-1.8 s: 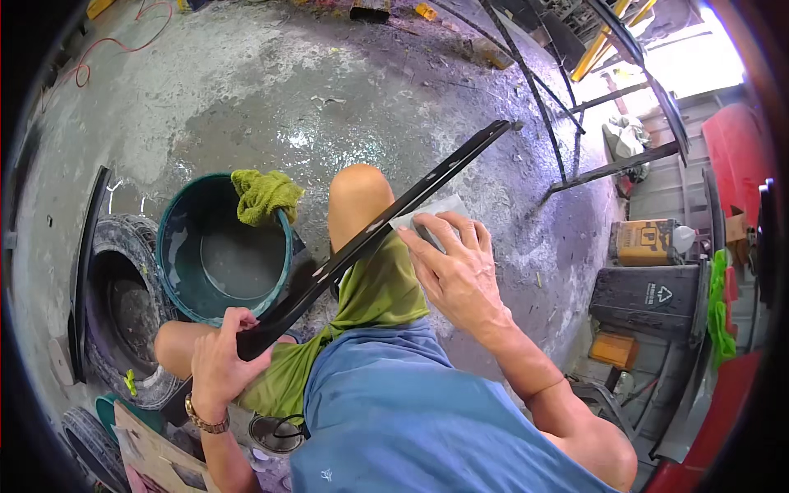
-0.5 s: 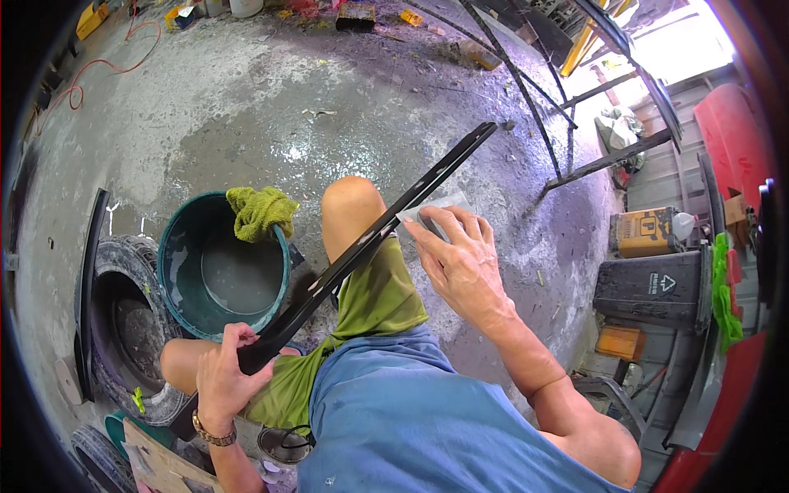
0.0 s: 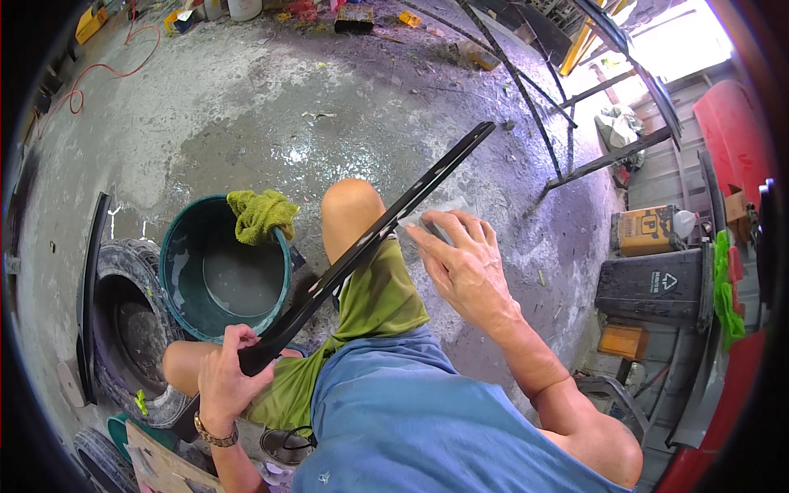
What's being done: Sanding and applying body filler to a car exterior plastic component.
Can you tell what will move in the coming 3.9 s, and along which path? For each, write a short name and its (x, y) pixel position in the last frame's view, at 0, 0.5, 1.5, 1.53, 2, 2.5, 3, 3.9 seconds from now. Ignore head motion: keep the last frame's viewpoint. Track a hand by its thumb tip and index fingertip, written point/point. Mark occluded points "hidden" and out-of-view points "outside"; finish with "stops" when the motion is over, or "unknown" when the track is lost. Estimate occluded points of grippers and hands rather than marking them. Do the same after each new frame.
flat metal putty scraper: (436, 217) (448, 209) (447, 204) (447, 204) (447, 202) (452, 205) (457, 206) (437, 238)
left hand: (273, 362)/(248, 332) (272, 363)/(248, 334) (271, 365)/(247, 335) (272, 365)/(247, 335) (272, 364)/(245, 335) (267, 363)/(243, 335) (271, 365)/(246, 336) (277, 379)/(257, 348)
right hand: (427, 254)/(414, 228) (438, 247)/(428, 217) unknown

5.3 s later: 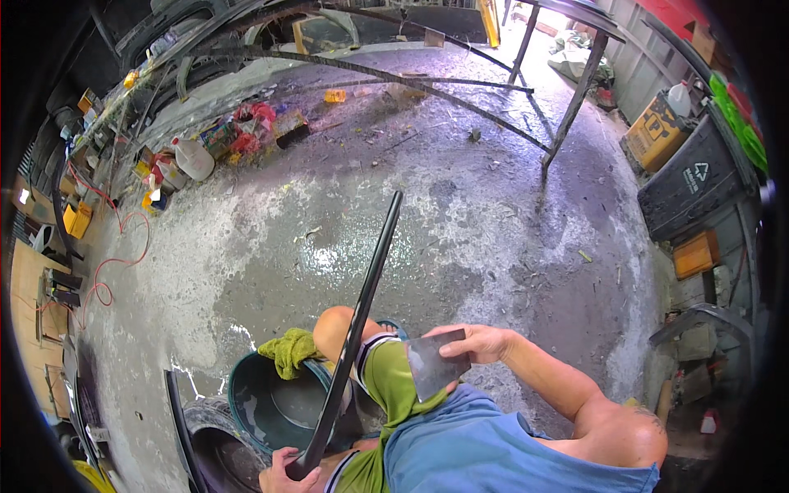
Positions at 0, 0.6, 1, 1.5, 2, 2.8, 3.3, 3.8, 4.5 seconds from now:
long black plastic car trim: (353, 339) (345, 379) (348, 380) (352, 391) (343, 387) stops
flat metal putty scraper: (436, 362) (450, 345) (451, 340) (460, 331) (394, 421) (363, 396) (363, 393) (363, 395) (356, 400)
left hand: (317, 469)/(293, 450) outside/(286, 490) outside/(287, 490) (321, 475)/(306, 466) (338, 428)/(317, 419) (336, 437)/(308, 440) stops
right hand: (441, 353)/(419, 343) (460, 334)/(436, 326) (470, 303)/(439, 317) (483, 303)/(446, 314) (407, 423)/(357, 385) (380, 422)/(353, 408) (380, 420)/(353, 408) (384, 424)/(354, 411) (377, 429)/(346, 418)

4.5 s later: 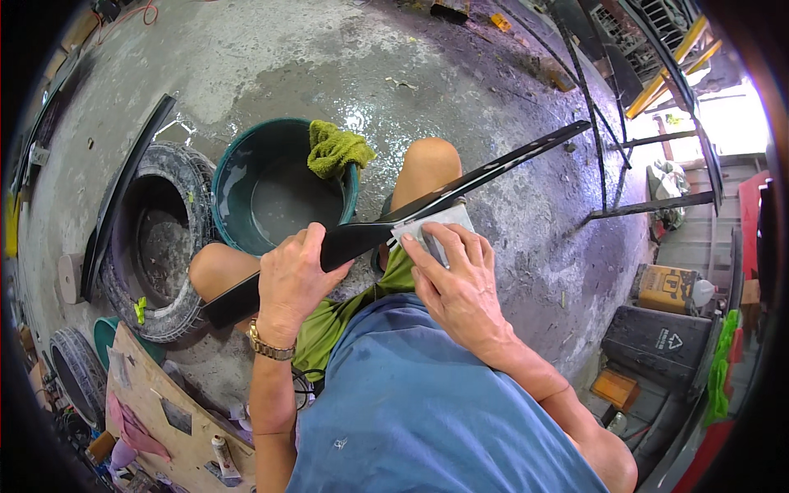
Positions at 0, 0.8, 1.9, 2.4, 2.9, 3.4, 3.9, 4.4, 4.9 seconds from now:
long black plastic car trim: (407, 214) (440, 199) (435, 205) (414, 179) (392, 192) (391, 196) (395, 193) stops
flat metal putty scraper: (434, 228) (455, 230) (465, 252) (468, 279) (447, 278) (431, 253) (428, 237) (429, 235) (424, 239)
left hand: (344, 259)/(316, 243) (392, 252)/(363, 239) (389, 257)/(362, 241) (343, 261)/(330, 235) (352, 269)/(332, 262) (330, 288)/(309, 220) (328, 283)/(315, 218) stops
right hand: (421, 273)/(409, 239) (435, 272)/(432, 238) (485, 286)/(470, 254) (495, 283)/(463, 273) (467, 281)/(440, 272) (446, 261)/(425, 251) (417, 271)/(413, 242) (419, 268)/(414, 239) (409, 274)/(407, 242)

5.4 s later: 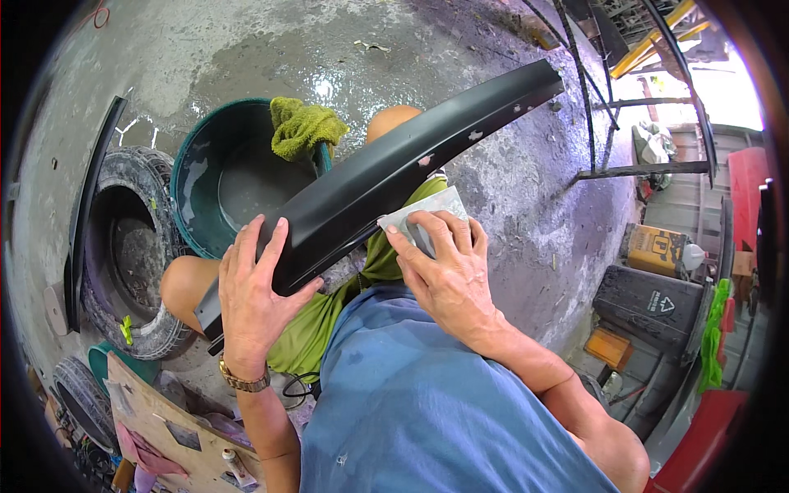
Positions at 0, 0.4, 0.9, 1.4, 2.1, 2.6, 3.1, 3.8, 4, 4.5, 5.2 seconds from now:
long black plastic car trim: (376, 175) (377, 175) (378, 174) (379, 174) (365, 193) (362, 192) (372, 196) (374, 183) (397, 156) (401, 185) (404, 184)
flat metal putty scraper: (423, 214) (425, 211) (431, 212) (428, 212) (464, 215) (454, 240) (471, 118) (54, 359) (345, 294) (462, 270) (450, 259)
left hand: (309, 283)/(282, 220) (307, 283)/(283, 217) (304, 283)/(281, 219) (309, 283)/(281, 220) (314, 289)/(285, 220) (274, 317)/(243, 252) (293, 334)/(251, 268) (284, 342)/(240, 289) (308, 341)/(260, 290) (367, 351)/(314, 304) (376, 353)/(326, 306)
right hand: (408, 264)/(398, 232) (408, 264)/(396, 232) (416, 260)/(406, 227) (414, 260)/(403, 231) (460, 244)/(450, 212) (480, 248)/(451, 222) (478, 148)/(481, 88) (116, 366)/(59, 333) (391, 313)/(320, 228) (463, 300)/(454, 268) (432, 301)/(431, 271)

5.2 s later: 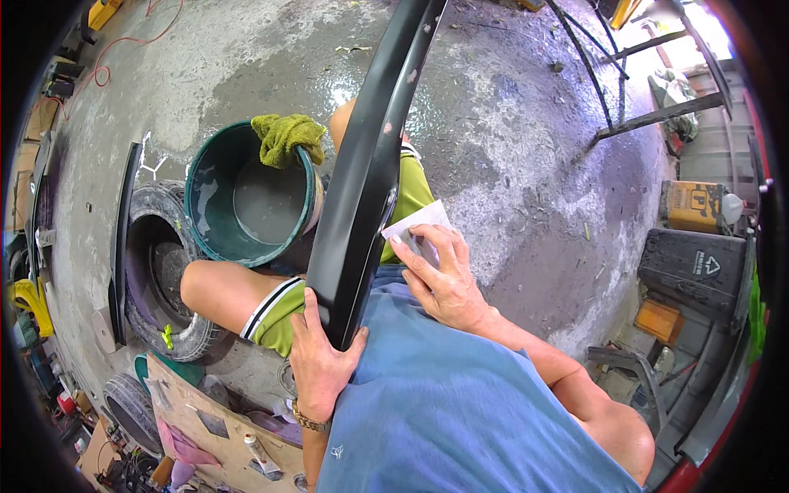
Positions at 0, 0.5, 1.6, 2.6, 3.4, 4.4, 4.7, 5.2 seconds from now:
long black plastic car trim: (366, 166) (367, 166) (365, 167) (364, 162) (357, 169) (334, 173) (318, 195) (308, 204)
flat metal putty scraper: (418, 230) (425, 230) (424, 222) (417, 209) hidden (458, 202) (463, 197) (413, 272)
left hand: (363, 332)/(306, 288) (363, 332)/(306, 289) (363, 333)/(306, 290) (361, 338)/(307, 290) (337, 331)/(279, 282) (307, 341)/(238, 275) (303, 336)/(232, 268) (304, 330)/(227, 261)
right hand: (409, 276)/(394, 244) (419, 274)/(401, 244) (415, 276)/(396, 246) (414, 260)/(390, 234) (473, 238)/(451, 213) (482, 181)/(453, 174) (489, 171)/(457, 160) (432, 230)/(385, 236)

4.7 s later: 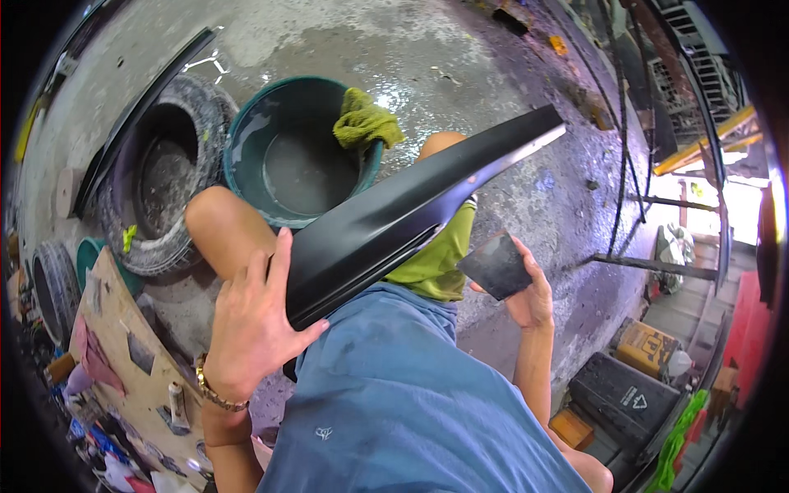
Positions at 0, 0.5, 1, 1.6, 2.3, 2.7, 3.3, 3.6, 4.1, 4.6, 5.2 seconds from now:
long black plastic car trim: (407, 207) (394, 210) (402, 237) (417, 107) (284, 97) (307, 121) (263, 66) (202, 11) (123, 39) (156, 34) (372, 18)
flat metal putty scraper: (498, 266) (444, 311) (443, 332) (499, 266) (407, 261) (340, 216) (359, 332) (377, 250) (370, 257) (433, 181) (553, 193)
left hand: (315, 324)/(285, 227) (316, 318)/(281, 217) (330, 296)/(305, 295) (371, 175)/(353, 197) (263, 163)/(248, 181) (274, 216)/(263, 233) (240, 112)/(238, 139) (183, 36)/(192, 38) (104, 50)/(109, 47) (142, 42)/(146, 41) (355, 26)/(357, 27)
right hand: (531, 258)/(507, 235) (482, 286)/(429, 268) (490, 310)/(441, 304) (548, 260)/(514, 223) (433, 264)/(392, 231) (348, 227)/(325, 151) (373, 345)/(330, 299) (406, 229)/(354, 222) (401, 228)/(348, 233) (456, 223)/(420, 160) (556, 214)/(552, 164)

